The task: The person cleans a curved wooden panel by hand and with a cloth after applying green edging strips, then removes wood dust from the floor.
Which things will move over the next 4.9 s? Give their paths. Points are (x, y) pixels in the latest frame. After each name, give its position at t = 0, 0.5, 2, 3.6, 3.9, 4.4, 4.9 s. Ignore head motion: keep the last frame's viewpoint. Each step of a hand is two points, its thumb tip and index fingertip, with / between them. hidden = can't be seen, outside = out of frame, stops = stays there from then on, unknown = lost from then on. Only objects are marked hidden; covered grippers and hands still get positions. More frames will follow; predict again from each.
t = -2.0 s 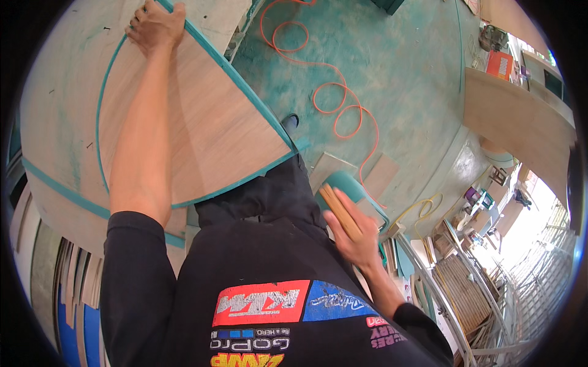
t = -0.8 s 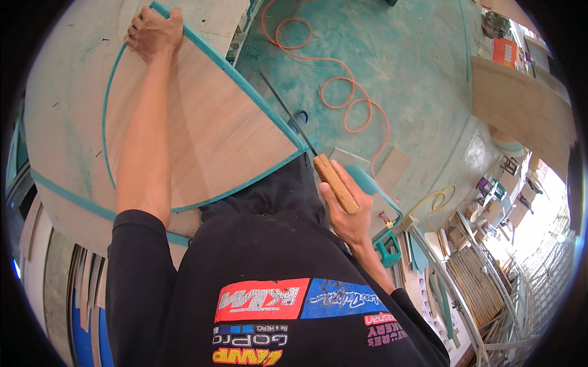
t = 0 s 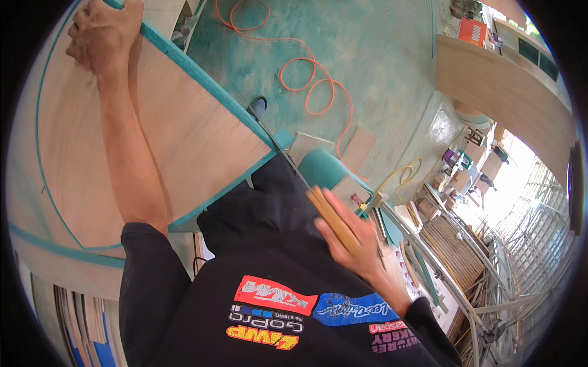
curved wooden panel with green edging: (142, 142) (143, 133) (121, 105) (119, 103) (122, 106) (121, 111) (120, 113)
hand saw with wooden handle: (305, 183) (314, 194) (301, 142) (291, 132) (312, 153) (307, 149) (311, 153)
right hand: (319, 225)/(327, 192) (325, 238)/(336, 207) (331, 205)/(341, 161) (317, 182)/(320, 141) (342, 205)/(346, 164) (346, 208)/(349, 160) (347, 207)/(349, 160)

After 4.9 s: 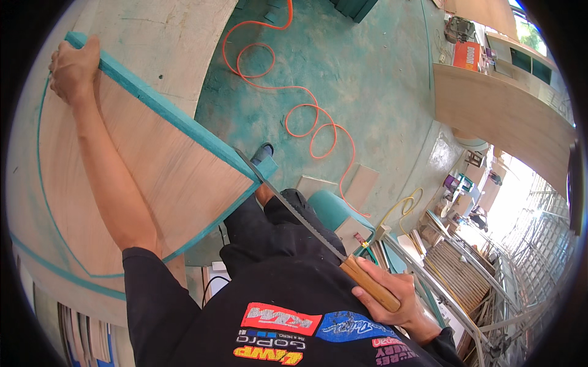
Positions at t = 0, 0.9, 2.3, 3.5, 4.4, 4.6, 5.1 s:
curved wooden panel with green edging: (136, 172) (139, 171) (135, 170) (131, 173) (124, 162) (123, 161) (104, 194)
hand saw with wooden handle: (322, 239) (308, 223) (270, 180) (297, 201) (323, 185) (334, 204) (355, 159)
left hand: (90, 38)/(67, 45) (91, 38)/(67, 43) (95, 34)/(70, 43) (91, 36)/(67, 47) (99, 34)/(70, 39) (168, 72)/(134, 54) (215, 251)/(210, 233)
right hand: (349, 281)/(353, 247) (336, 268)/(340, 235) (297, 230)/(298, 195) (317, 248)/(321, 215) (323, 198)/(326, 188) (333, 209)/(333, 202) (360, 177)/(364, 164)

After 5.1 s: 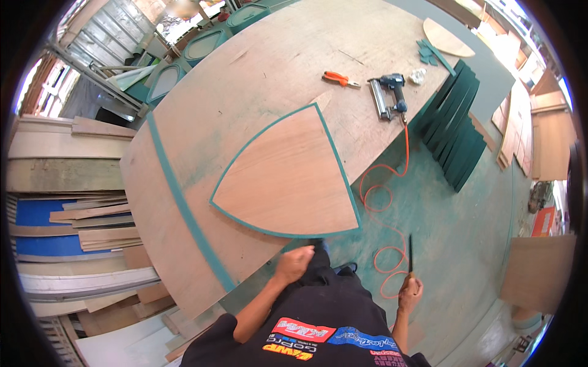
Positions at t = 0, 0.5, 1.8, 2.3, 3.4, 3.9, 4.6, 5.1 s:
curved wooden panel with green edging: (287, 179) (291, 183) (298, 189) (298, 183) (381, 135) (378, 138) (371, 154) (364, 150)
hand saw with wooden handle: (411, 266) (382, 145) (326, 108) stops
left hand: (309, 251)/(311, 245) (213, 196)/(213, 197) (205, 212)/(208, 215) (182, 187)/(187, 178) (365, 53)/(373, 61) (338, 62)/(357, 66) (328, 101)/(329, 102) (325, 105)/(322, 106)
right hand: (409, 282)/(416, 277) (377, 173)/(372, 165) (355, 188)/(357, 207) (368, 200)/(356, 215) (378, 208)/(406, 171) (387, 211)/(416, 188) (380, 228)/(404, 217) (381, 225)/(404, 214)

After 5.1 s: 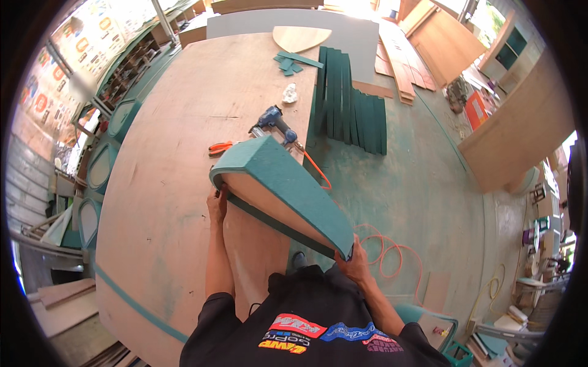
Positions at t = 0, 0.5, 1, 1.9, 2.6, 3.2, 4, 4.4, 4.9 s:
curved wooden panel with green edging: (280, 202) (315, 194) (369, 220) (415, 206) (445, 181) (447, 128) (410, 130) (397, 125) (388, 126)
left hand: (224, 185)/(223, 184) (237, 202)/(231, 199) (326, 206)/(311, 208) (392, 199)/(382, 195) (420, 161)/(422, 147) (362, 153)/(355, 159) (399, 162)/(397, 164) (386, 163)/(386, 169) (382, 155)/(382, 161)
right hand: (337, 253)/(348, 232) (370, 234)/(372, 226) (416, 242)/(413, 244) (457, 219)/(451, 226) (490, 160)/(487, 162) (458, 115)/(459, 112) (418, 110)/(417, 116) (406, 112)/(407, 117) (393, 111)/(395, 116)

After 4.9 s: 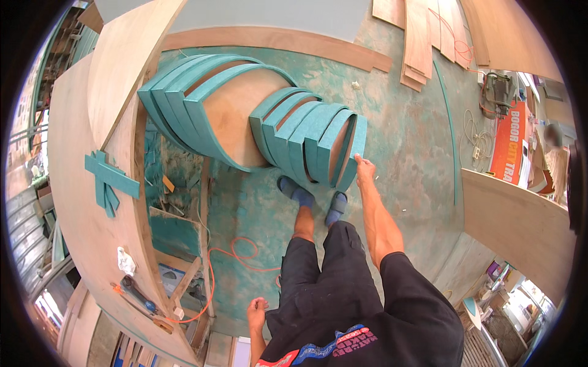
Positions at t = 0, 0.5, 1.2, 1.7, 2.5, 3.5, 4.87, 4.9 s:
plain shield-shaped wooden panel: (127, 62) (127, 62) (127, 62) (127, 62) (127, 62) (127, 62) (149, 44) (145, 48)
long green edging strip offcut: (112, 176) (112, 176) (112, 176) (112, 176) (112, 176) (107, 160) (105, 146) (104, 152)
left hand: (261, 299)/(263, 299) (255, 288)/(257, 289) (300, 341)/(290, 350) outside/(327, 365) outside (186, 298)/(189, 296) (131, 180)/(111, 164) (129, 184)/(108, 170)
right hand: (355, 154)/(357, 159) (345, 156)/(345, 155) (364, 219)/(363, 219) (395, 220)/(394, 220) (315, 237)/(316, 235) (125, 177)/(127, 151) (183, 33)/(196, 33) (177, 37)/(190, 37)

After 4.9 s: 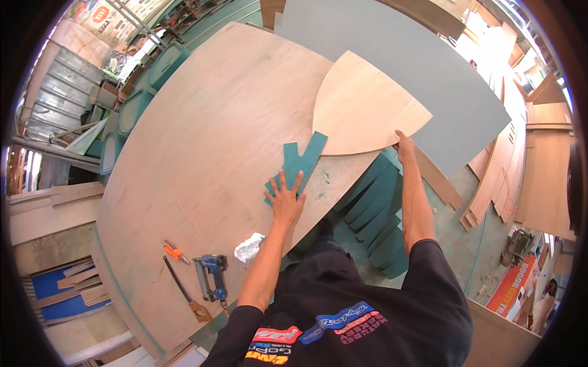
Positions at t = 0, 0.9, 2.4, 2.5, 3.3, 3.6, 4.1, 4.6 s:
plain shield-shaped wooden panel: (365, 107) (337, 117) (223, 362) (213, 360) (160, 342) (161, 332) (184, 321) (178, 317)
long green edging strip offcut: (310, 157) (262, 166) stops
left hand: (304, 196)/(300, 172) (275, 232)/(267, 225) outside outside outside/(181, 363) (153, 355)/(162, 351) (159, 319)/(169, 321) (166, 325)/(160, 320)
right hand: (397, 130)/(397, 133) (375, 146)/(369, 140) (219, 339)/(230, 333) (207, 338)/(219, 334) (175, 348)/(179, 348) (189, 349)/(190, 345) (204, 348)/(208, 345) (191, 339)/(199, 340)

